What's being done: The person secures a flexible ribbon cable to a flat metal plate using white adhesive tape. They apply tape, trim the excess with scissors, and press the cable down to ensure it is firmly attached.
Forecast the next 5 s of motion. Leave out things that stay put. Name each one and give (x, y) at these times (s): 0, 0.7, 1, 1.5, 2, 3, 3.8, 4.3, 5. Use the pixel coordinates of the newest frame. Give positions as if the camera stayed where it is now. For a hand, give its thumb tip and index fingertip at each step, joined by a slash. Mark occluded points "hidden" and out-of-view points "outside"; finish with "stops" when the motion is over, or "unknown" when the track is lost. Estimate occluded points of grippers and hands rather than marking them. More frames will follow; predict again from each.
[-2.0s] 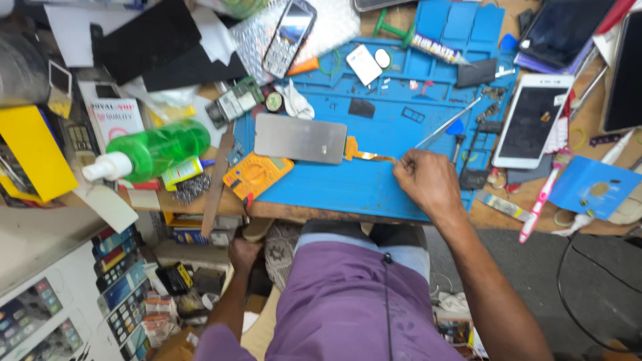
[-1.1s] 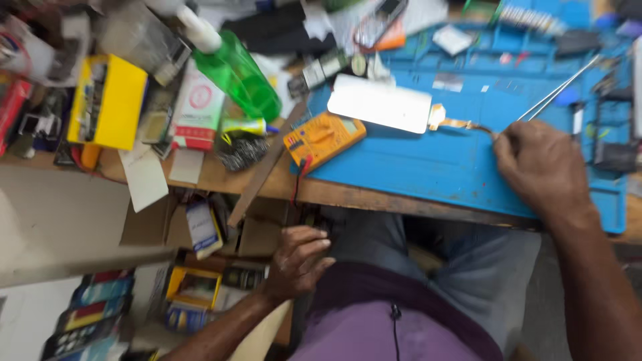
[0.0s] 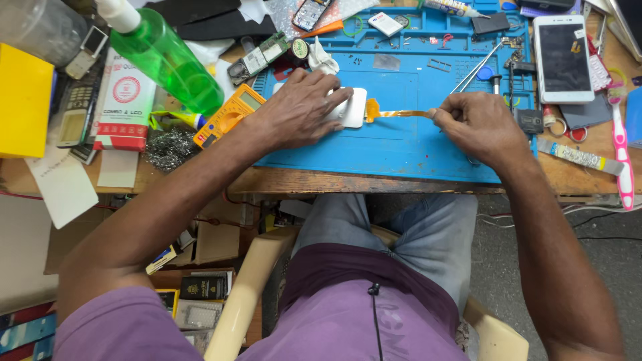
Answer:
flat metal screen plate with orange ribbon cable: (319, 105) (309, 114) (307, 119) (300, 127) (307, 128) (299, 126) (313, 144) (319, 154) (316, 155)
left hand: (341, 127)/(349, 91) (361, 160)/(369, 123) (366, 161)/(377, 124) (365, 163)/(376, 130) (323, 137)/(344, 120) (367, 172)/(375, 132) (348, 169)/(368, 144) (357, 189)/(385, 168) (375, 200)/(393, 171)
right hand: (438, 115)/(445, 118) (425, 127)/(435, 129) (426, 128)/(440, 129) (381, 166)/(390, 135) (383, 171)/(395, 139) (403, 156)/(406, 133) (435, 158)/(420, 146) (444, 179)/(421, 169) (416, 197)/(419, 172)

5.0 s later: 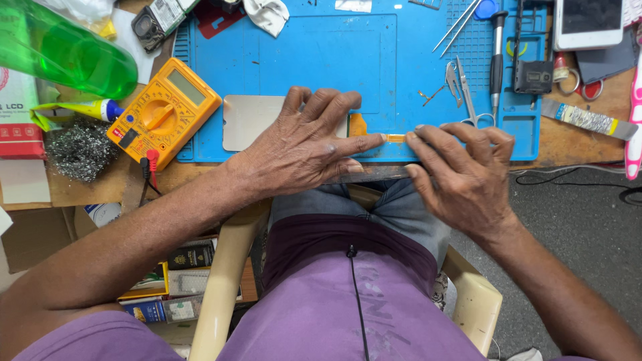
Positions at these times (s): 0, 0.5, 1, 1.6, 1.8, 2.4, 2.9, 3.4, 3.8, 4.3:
left hand: (361, 177)/(382, 139) (368, 173)/(389, 135) (382, 178)/(402, 138) (375, 174)/(399, 140) (375, 175)/(400, 138) (379, 182)/(395, 134) (370, 183)/(384, 134) (381, 175)/(396, 131) (385, 174)/(404, 135) (376, 173)/(392, 132)
right hand: (409, 168)/(412, 137) (412, 163)/(418, 137) (434, 153)/(431, 138) (426, 161)/(426, 144) (425, 160)/(425, 144) (436, 154)/(436, 137) (493, 119)/(497, 108) (434, 140)/(431, 120) (455, 151)/(433, 135) (442, 157)/(432, 139)

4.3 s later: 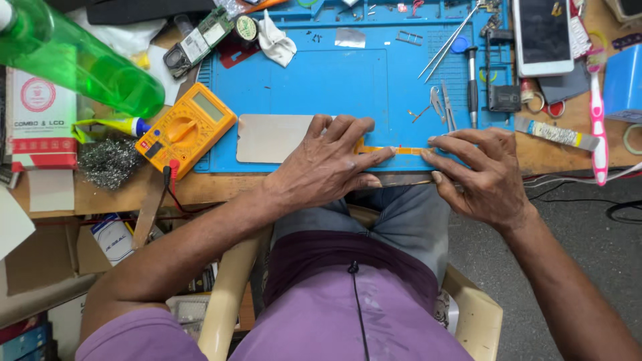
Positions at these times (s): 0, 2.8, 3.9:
flat metal screen plate with orange ribbon cable: (291, 138) (263, 102) (263, 102)
left hand: (378, 189)/(392, 151) outside (337, 126)/(333, 66)
right hand: (437, 174)/(427, 157) (392, 149)/(402, 120) (370, 123)/(366, 102)

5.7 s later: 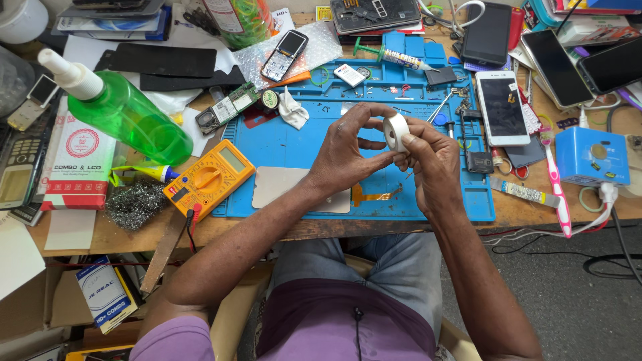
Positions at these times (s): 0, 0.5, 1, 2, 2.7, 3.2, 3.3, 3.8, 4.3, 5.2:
roll of white tape: (396, 132) (396, 147) (401, 147) (401, 147) (404, 147) (403, 149) (402, 150) (402, 154) stops
left hand: (404, 157)/(396, 116) (394, 149)/(398, 129) (393, 150)/(397, 131) (396, 156)/(401, 135) (400, 156)/(407, 135) (397, 160)/(405, 140) (396, 160)/(405, 140) (400, 162)/(405, 145) stops
right hand: (408, 138)/(395, 132) (411, 147)/(398, 142) (417, 148)/(401, 144) (414, 150)/(404, 152) (415, 146)/(404, 149) (416, 152)/(401, 151) (416, 153)/(400, 151) (415, 150)/(398, 150) (416, 154)/(398, 156) (407, 160)/(396, 159)

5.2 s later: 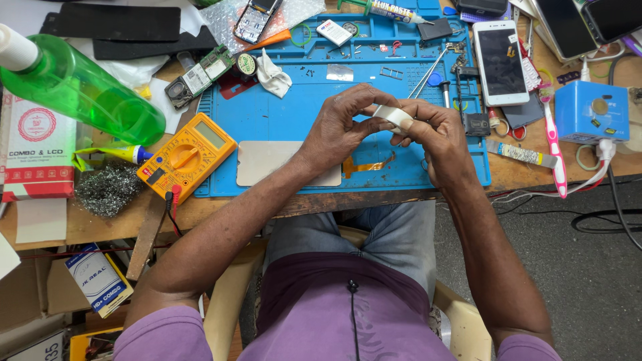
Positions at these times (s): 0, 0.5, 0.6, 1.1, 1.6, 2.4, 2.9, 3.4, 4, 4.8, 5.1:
right hand: (404, 125)/(392, 125) (406, 123)/(393, 127) (413, 126)/(394, 126) (418, 122)/(393, 119) (412, 121)/(393, 119) (408, 124)/(394, 122) (407, 127)/(393, 123) (410, 123)/(394, 122) (416, 122)/(395, 117) (406, 121)/(406, 115) (403, 117)/(403, 113)

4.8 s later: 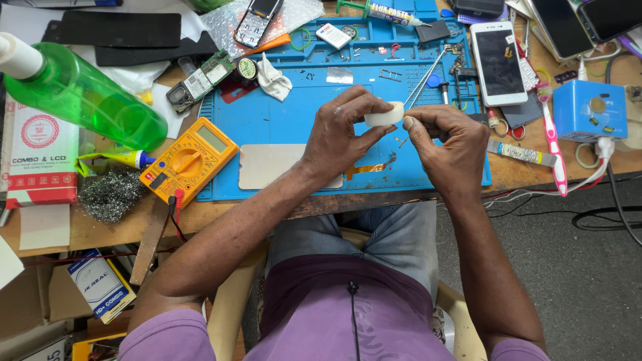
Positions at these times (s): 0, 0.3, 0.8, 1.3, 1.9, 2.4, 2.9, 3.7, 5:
roll of white tape: (385, 114) (386, 113) (387, 114) (386, 113) (386, 114) (387, 114) (388, 112) (380, 123) (380, 136)
left hand: (394, 128)/(392, 109) (393, 129)/(391, 110) (393, 129)/(393, 112) (393, 129)/(391, 114) (393, 131)/(391, 113) (394, 130)/(392, 113) (395, 127)/(390, 106) (395, 132)/(381, 121) (395, 145)/(398, 123)
right hand: (408, 120)/(408, 114) (405, 116)/(404, 112) (405, 117)/(407, 117) (406, 117)/(404, 114) (428, 113)/(424, 108) (407, 117)/(409, 116) (427, 115)/(422, 115) (405, 127)/(408, 121) (410, 116)/(410, 92)

